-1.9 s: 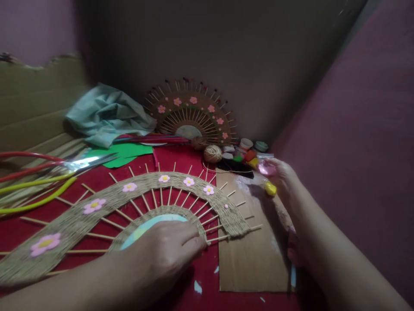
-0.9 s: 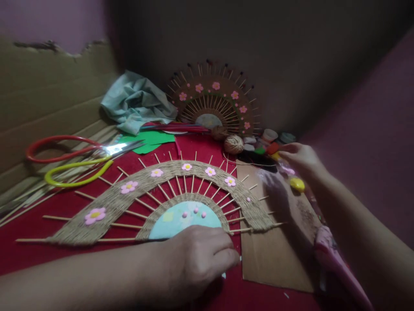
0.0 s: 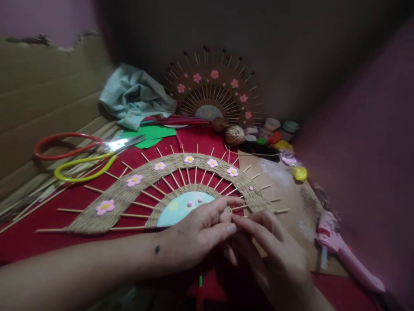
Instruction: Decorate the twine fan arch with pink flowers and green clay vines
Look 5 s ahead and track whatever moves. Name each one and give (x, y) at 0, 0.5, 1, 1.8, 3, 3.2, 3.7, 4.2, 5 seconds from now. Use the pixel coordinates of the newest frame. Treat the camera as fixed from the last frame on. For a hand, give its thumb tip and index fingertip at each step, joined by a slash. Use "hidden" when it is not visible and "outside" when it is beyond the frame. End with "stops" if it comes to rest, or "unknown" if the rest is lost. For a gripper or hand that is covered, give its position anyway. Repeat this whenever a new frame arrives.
small pink clay ball: hidden hidden (273, 176) hidden (253, 191) stops
small pink clay ball: (200, 200) (200, 200) (200, 200) (200, 200) (200, 200) (200, 200) (200, 200) (228, 196) (259, 191)
left hand: (240, 230)/(248, 208) outside (265, 290)/(269, 286) (257, 282)/(265, 279) (252, 187)/(251, 179) (249, 188)/(250, 180) (250, 166)/(252, 172) (246, 171)/(243, 176) (248, 176)/(247, 179)
right hand: (241, 234)/(231, 220) (275, 186)/(280, 178) (268, 174)/(270, 167) (257, 193)/(256, 194) (257, 191)/(253, 194) (260, 190)/(255, 192) (237, 214)/(237, 223) (210, 201)/(208, 207) (259, 192)/(258, 195)

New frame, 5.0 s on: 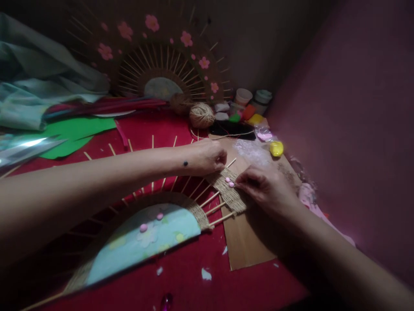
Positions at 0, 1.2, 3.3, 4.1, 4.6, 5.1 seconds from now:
small pink clay ball: (160, 216) (160, 216) hidden (235, 179) stops
left hand: (222, 167)/(222, 169) (235, 180)/(227, 187) (145, 215)/(135, 218) (198, 186)/(188, 191) unknown
right hand: (236, 183)/(236, 187) (239, 184)/(237, 183) (168, 217)/(163, 218) (240, 177)/(237, 179) (238, 180)/(232, 184) (241, 181)/(229, 183)

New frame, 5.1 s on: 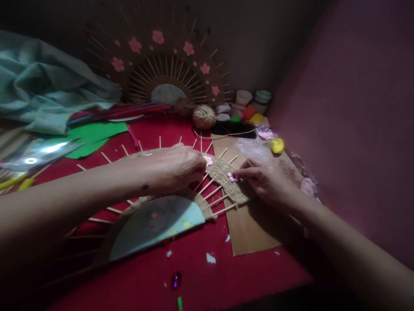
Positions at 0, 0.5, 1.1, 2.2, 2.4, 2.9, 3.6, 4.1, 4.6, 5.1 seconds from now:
small pink clay ball: (154, 215) (154, 215) hidden (231, 173) (231, 174) (231, 174) hidden hidden (233, 173) (233, 173)
right hand: (242, 176)/(230, 178) (207, 197)/(198, 205) (159, 222)/(152, 221) (236, 171)/(228, 176) (239, 172)/(228, 178) (241, 173)/(227, 178) (241, 176)/(229, 180) (239, 167)/(234, 178) (223, 200)/(217, 205) (201, 225)/(198, 235)

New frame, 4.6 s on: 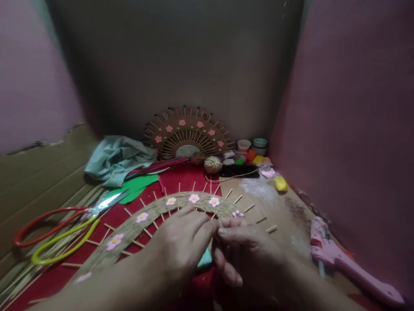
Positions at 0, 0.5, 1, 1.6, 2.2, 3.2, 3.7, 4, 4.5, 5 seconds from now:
twine fan with pink flowers: (169, 216) (169, 216) (169, 216) (169, 216) (169, 216) (169, 216) (169, 216) (169, 216) (174, 223) (172, 220)
left hand: (214, 242)/(222, 232) (194, 273)/(206, 257) (198, 276)/(190, 292) (193, 289)/(190, 302) (194, 291)/(194, 309) (190, 261)/(191, 281) (198, 263)/(204, 264) (203, 265)/(213, 258) (207, 271)/(220, 250) (214, 258)/(220, 245)
right hand: (218, 233)/(216, 238) (203, 254)/(201, 263) (200, 278)/(203, 270) (197, 283)/(205, 278) (203, 298)/(207, 290) (201, 261)/(208, 265) (206, 269)/(210, 271) (267, 254)/(263, 245) (261, 227)/(265, 221) (249, 214)/(244, 201)

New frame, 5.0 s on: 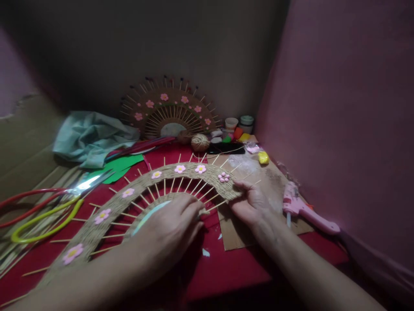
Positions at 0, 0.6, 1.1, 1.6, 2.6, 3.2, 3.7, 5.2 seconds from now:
twine fan with pink flowers: (158, 192) (165, 192) (166, 192) stops
left hand: (200, 218)/(206, 209) (232, 202)/(234, 172) (233, 201)/(235, 171) (228, 198)/(232, 169) (224, 200)/(229, 176) (227, 202)/(230, 181) (235, 216)/(239, 182) (228, 193)/(230, 165)
right hand: (232, 183)/(228, 172) (236, 188)/(233, 174) (237, 188)/(232, 174) (237, 188)/(231, 173) (237, 189)/(233, 174) (236, 189)/(233, 176) (236, 190)/(239, 183) (235, 185)/(236, 177)

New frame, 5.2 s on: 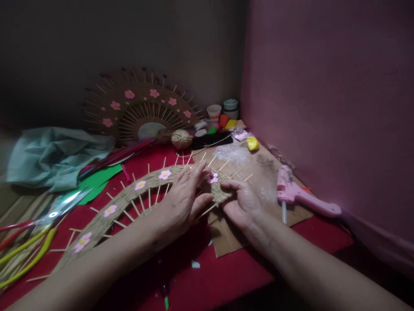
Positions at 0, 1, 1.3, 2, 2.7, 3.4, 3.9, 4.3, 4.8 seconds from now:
left hand: (210, 195)/(209, 162) (219, 204)/(217, 167) (212, 203)/(209, 165) (206, 202)/(200, 164) (212, 200)/(207, 164) (218, 203)/(217, 163) (214, 213)/(213, 172) (216, 240)/(220, 200) (260, 308)/(260, 251)
right hand: (220, 184)/(219, 174) (222, 186)/(220, 174) (222, 185)/(218, 173) (223, 185)/(217, 174) (223, 186)/(217, 172) (224, 186)/(218, 171) (224, 186)/(220, 173) (240, 175)/(246, 169) (240, 145)/(251, 135)

